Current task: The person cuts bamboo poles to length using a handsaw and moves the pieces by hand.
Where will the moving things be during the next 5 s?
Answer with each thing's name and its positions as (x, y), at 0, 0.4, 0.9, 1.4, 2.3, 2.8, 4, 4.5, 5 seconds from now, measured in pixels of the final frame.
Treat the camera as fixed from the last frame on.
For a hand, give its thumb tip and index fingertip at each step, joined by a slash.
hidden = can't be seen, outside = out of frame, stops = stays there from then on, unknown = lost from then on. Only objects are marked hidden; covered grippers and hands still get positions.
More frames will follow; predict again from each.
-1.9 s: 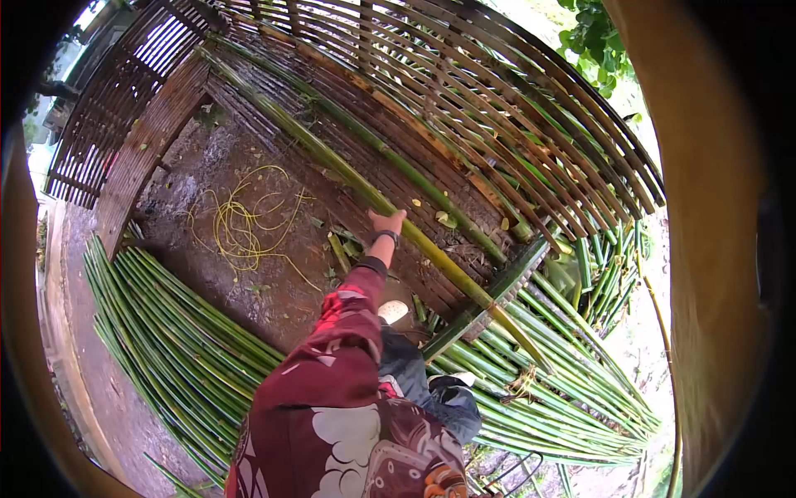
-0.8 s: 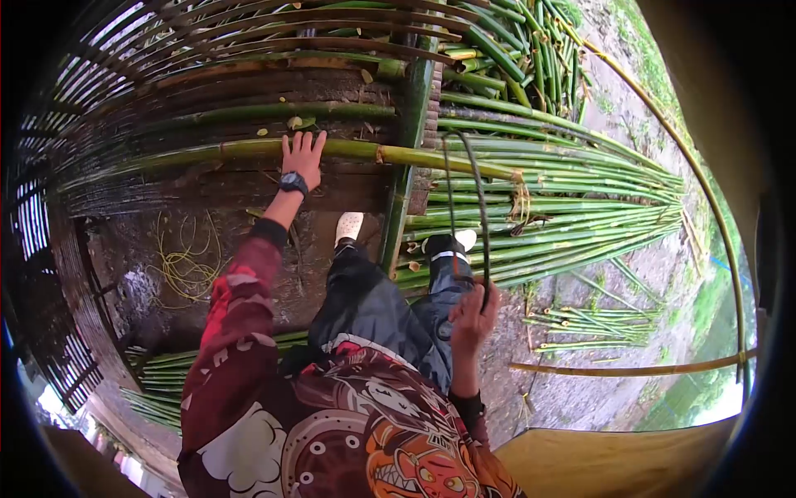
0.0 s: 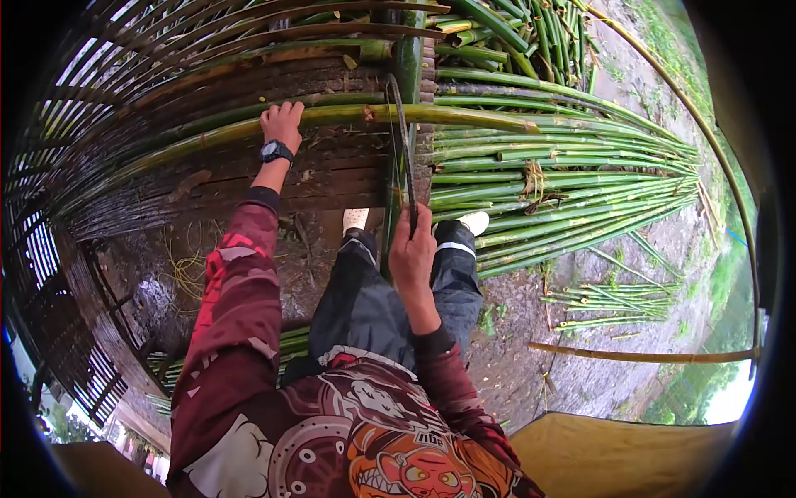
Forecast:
long yellow-green bamboo pole: (255, 126) (256, 128) (320, 179) stops
metal bow saw: (403, 156) (406, 129) (488, 223) (492, 252) (493, 243) (494, 230) (493, 252) (486, 184) (498, 234)
left hand: (290, 127)/(301, 109) (288, 126)/(300, 109) (372, 185)/(386, 171) (377, 194)/(378, 180) (379, 195)/(379, 179) (377, 193)/(378, 181) (377, 195)/(379, 179) (380, 186)/(379, 171) (382, 188)/(377, 173)
right hand: (406, 212)/(410, 205) (409, 184)/(413, 177) (485, 271)/(485, 266) (488, 302)/(491, 293) (491, 288)/(494, 280) (496, 275)/(496, 266) (495, 292)/(493, 285) (484, 219)/(485, 216) (505, 282)/(503, 275)

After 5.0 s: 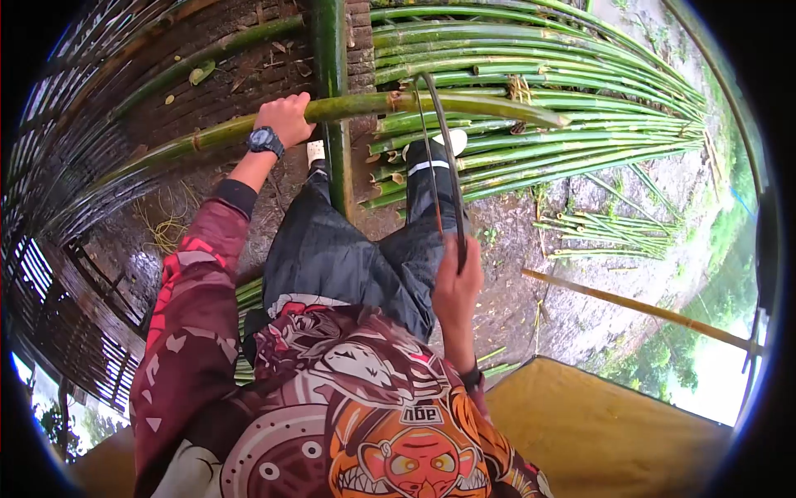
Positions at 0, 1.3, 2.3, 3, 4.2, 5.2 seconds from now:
long yellow-green bamboo pole: (244, 128) (240, 124) (239, 122) (235, 118) stops
metal bow saw: (443, 168) (419, 85) (427, 87) (422, 70) (435, 101) (444, 134)
left hand: (311, 120)/(301, 105) (305, 123)/(301, 110) (305, 109)/(298, 98) (305, 110)/(296, 93) (308, 108)/(299, 90) (310, 103)/(300, 81)
right hand: (453, 232)/(452, 222) (421, 152)/(422, 145) (434, 151)/(433, 144) (425, 135)/(421, 133) (446, 155)/(444, 155) (452, 202)/(448, 197)

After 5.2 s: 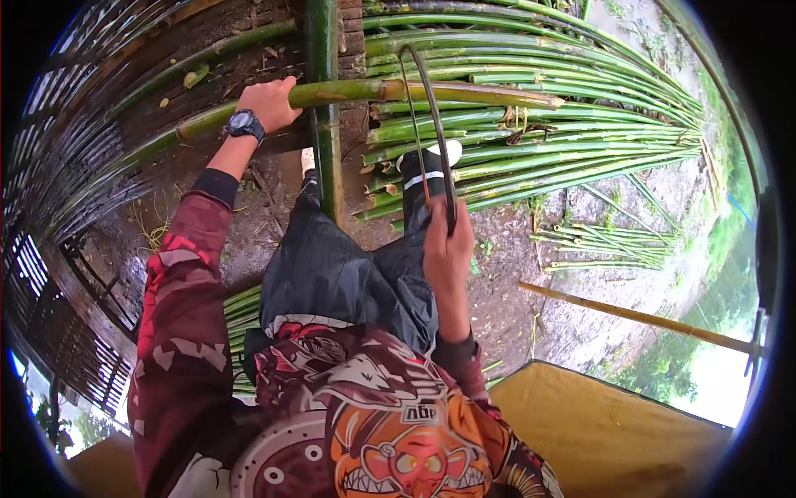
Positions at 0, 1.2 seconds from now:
right hand: (440, 208)/(436, 203) (433, 192)/(431, 189)

